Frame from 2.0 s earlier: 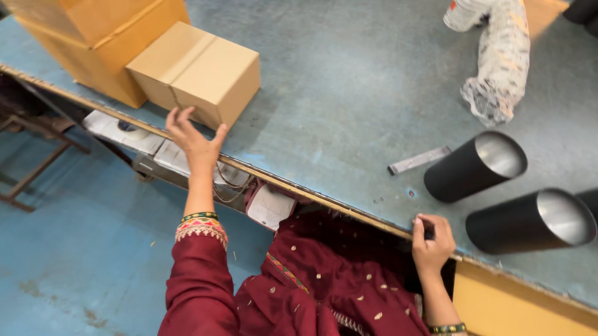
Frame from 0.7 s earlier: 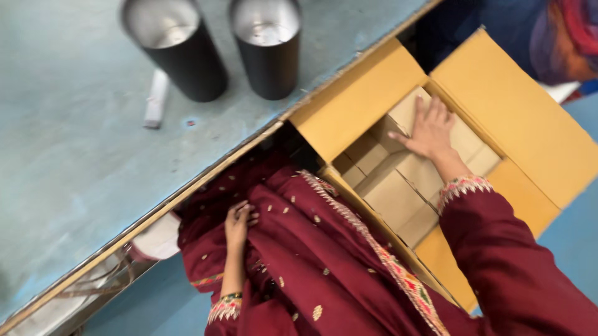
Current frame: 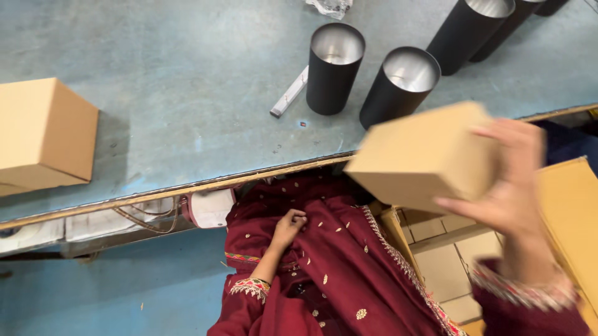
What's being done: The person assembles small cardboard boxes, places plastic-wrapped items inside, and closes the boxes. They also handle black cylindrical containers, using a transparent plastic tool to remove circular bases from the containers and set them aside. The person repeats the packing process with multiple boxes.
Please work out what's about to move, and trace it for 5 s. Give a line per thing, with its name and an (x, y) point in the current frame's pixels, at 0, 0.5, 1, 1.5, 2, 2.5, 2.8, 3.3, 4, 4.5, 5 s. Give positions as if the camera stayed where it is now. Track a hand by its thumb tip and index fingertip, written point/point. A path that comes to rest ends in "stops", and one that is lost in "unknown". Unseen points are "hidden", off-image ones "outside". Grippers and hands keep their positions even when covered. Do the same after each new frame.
small cardboard box: (420, 157) (292, 110) (292, 121) (296, 126) (301, 119) (304, 113) (292, 120) (292, 121) (297, 120) (296, 120) (302, 119)
black cylindrical container: (333, 68) (333, 68) (333, 68) (333, 68) (333, 68) (333, 68) (333, 68) (333, 68) (347, 46) (359, 29) (359, 29)
black cylindrical container: (399, 88) (399, 88) (399, 88) (399, 88) (399, 88) (399, 88) (399, 88) (381, 93) (383, 85) stops
left hand: (308, 216)/(307, 211) (297, 215)/(292, 207) (292, 130)/(269, 102) (292, 136)/(266, 126) (295, 140)/(280, 136) (291, 143)/(279, 140) (285, 146)/(273, 145) (285, 147)/(274, 146) (287, 144)/(276, 142) (296, 142)/(278, 132) (296, 100)/(278, 77)
right hand: (433, 196)/(478, 128) (300, 97)/(317, 77) (284, 89)/(270, 76) (275, 105)/(265, 85) (299, 101)/(283, 68) outside (394, 52)/(375, 28) (375, 67)/(362, 32) (373, 30)/(366, 22) (297, 97)/(297, 57) (303, 62)/(302, 47)

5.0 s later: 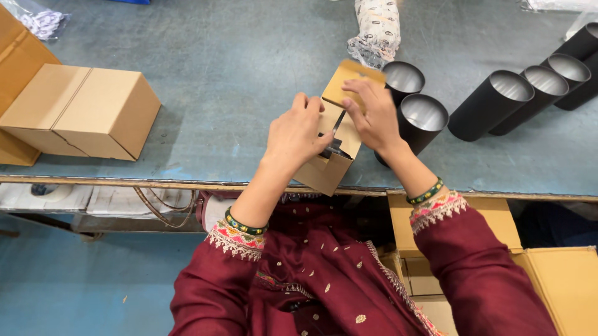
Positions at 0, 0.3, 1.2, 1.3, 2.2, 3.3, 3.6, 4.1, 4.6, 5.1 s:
small cardboard box: (332, 147) (324, 147) (333, 143) (333, 145) (331, 147) (329, 147) (330, 150) (328, 147) (326, 137) (322, 137)
black cylindrical container: hidden (338, 133) (338, 133) (338, 133) (338, 133) (334, 131) (339, 132) (342, 105) (455, 64) (378, 146)
clear plastic bag: hidden (333, 127) (333, 127) (333, 127) (353, 136) (335, 127) (339, 126) (336, 122) (347, 114) (333, 132)
left hand: (330, 130)/(319, 108) (280, 106)/(291, 96) (294, 134)/(298, 127) (303, 122)/(306, 112) (340, 132)/(328, 138) (345, 179)/(318, 103) (350, 182)/(319, 98) (359, 150)/(314, 76) (348, 145)/(333, 123) (338, 154)/(301, 158)
right hand: (343, 101)/(345, 89) (338, 146)/(334, 128) (379, 133)/(379, 117) (366, 132)/(364, 120) (379, 128)/(376, 127) (350, 160)/(352, 144) (354, 154)/(353, 150) (340, 120)/(346, 116) (531, 39)/(533, 33) (385, 142)/(389, 136)

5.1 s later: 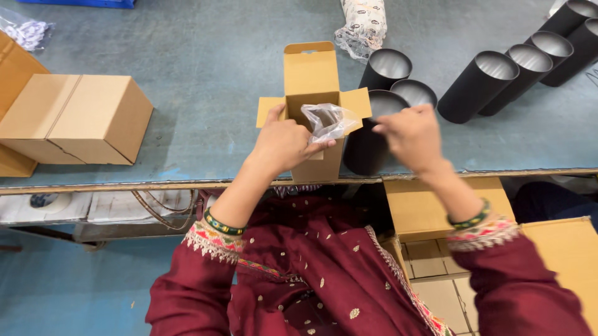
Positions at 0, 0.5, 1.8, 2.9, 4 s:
black cylindrical container: (370, 133) (360, 117) stops
left hand: (331, 144)/(296, 151) (335, 154)/(296, 147) (312, 107)/(299, 73) (319, 143)/(325, 129) (313, 134)/(322, 130)
right hand: (377, 129)/(380, 123) (327, 161)/(347, 107) (315, 161)/(320, 135) (335, 160)/(337, 165) (328, 148)/(337, 140)

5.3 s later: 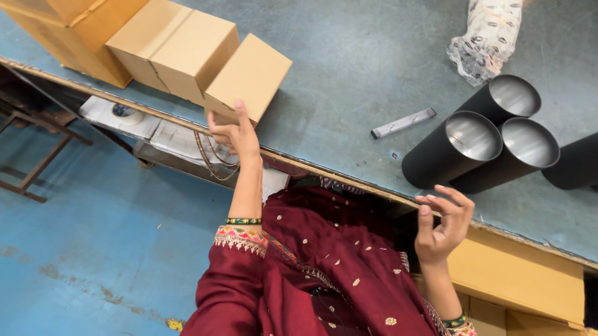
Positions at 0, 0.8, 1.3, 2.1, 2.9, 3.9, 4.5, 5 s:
small cardboard box: (248, 82) (235, 74) stops
black cylindrical container: (451, 150) (451, 150) (451, 150) (451, 150) (459, 158) (327, 230) (335, 232) (338, 231)
transparent plastic tool: (404, 123) (404, 123) (404, 123) (388, 184) (445, 256) (393, 231) (386, 236) (386, 222)
left hand: (238, 103)/(209, 116) (277, 119)/(268, 99) (373, 159)/(377, 137) (347, 205)/(353, 195) (458, 180)/(477, 125) (282, 222)/(294, 193) (294, 251)/(288, 203) (304, 260)/(293, 214)
right hand: (425, 204)/(432, 197) (432, 228)/(438, 224) (415, 231)/(417, 226) (392, 239)/(389, 216) (444, 260)/(432, 239) (391, 238)/(386, 227) (380, 237)/(372, 226) (380, 231)/(373, 220)

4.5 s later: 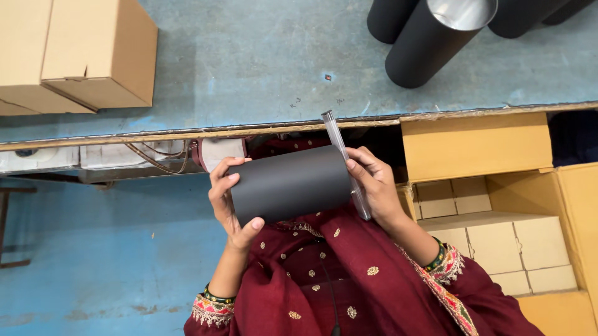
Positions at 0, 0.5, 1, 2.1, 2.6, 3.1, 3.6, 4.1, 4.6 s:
black cylindrical container: (291, 185) (291, 185) (288, 178) (293, 171) (298, 163) (301, 164) (296, 167) (293, 169) (292, 171)
transparent plastic tool: (346, 165) (341, 150) (313, 171) (331, 153) (343, 148) (378, 159) (338, 164) (335, 166) (333, 168)
black circular base disc: hidden hidden hidden (330, 157) (327, 148) (324, 150) (322, 151) (318, 154) (310, 156)
left hand: (262, 219)/(234, 175) (274, 223)/(243, 185) (234, 185)/(245, 155) (247, 182)/(255, 158) (249, 171)/(264, 152) (253, 171)/(270, 152) (252, 175)/(268, 155) (249, 178)/(264, 158) (248, 181)/(262, 161)
right hand: (348, 163)/(337, 155) (346, 156)/(336, 148) (328, 178)/(321, 156) (340, 166)/(328, 136) (341, 151)/(346, 151) (347, 135)/(356, 140) (357, 160)/(328, 150) (340, 167)/(321, 156) (348, 166)/(317, 154)

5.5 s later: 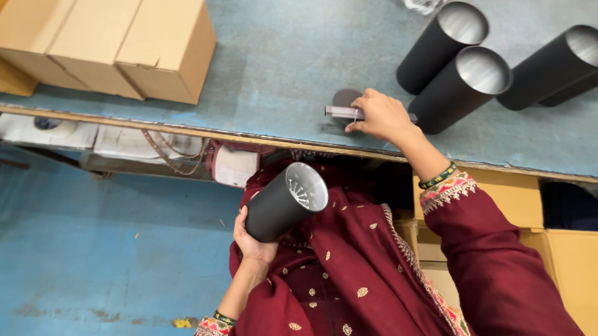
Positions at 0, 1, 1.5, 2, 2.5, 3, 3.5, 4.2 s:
black cylindrical container: (460, 90) (460, 90) (460, 90) (460, 90) (460, 90) (456, 97) (360, 181) (303, 178)
black cylindrical container: (285, 203) (400, 200) (495, 166) (541, 96) (560, 65) stops
transparent plastic tool: (348, 113) (418, 225) (532, 192) (564, 96) (575, 60) (478, 94) (382, 180) (389, 189)
left hand: (243, 208)/(259, 191) (399, 223)/(425, 170) (390, 190)/(396, 143) (300, 197)/(299, 179) (304, 202)/(303, 185) (342, 209)/(342, 191) (304, 167)/(326, 162) (259, 165)/(295, 149)
right hand: (348, 133)/(355, 110) (416, 226)/(413, 182) (500, 193)/(534, 194) (536, 94)/(572, 99) (555, 66)/outside (453, 106)/(485, 107) (383, 163)/(362, 162) (406, 171)/(377, 162)

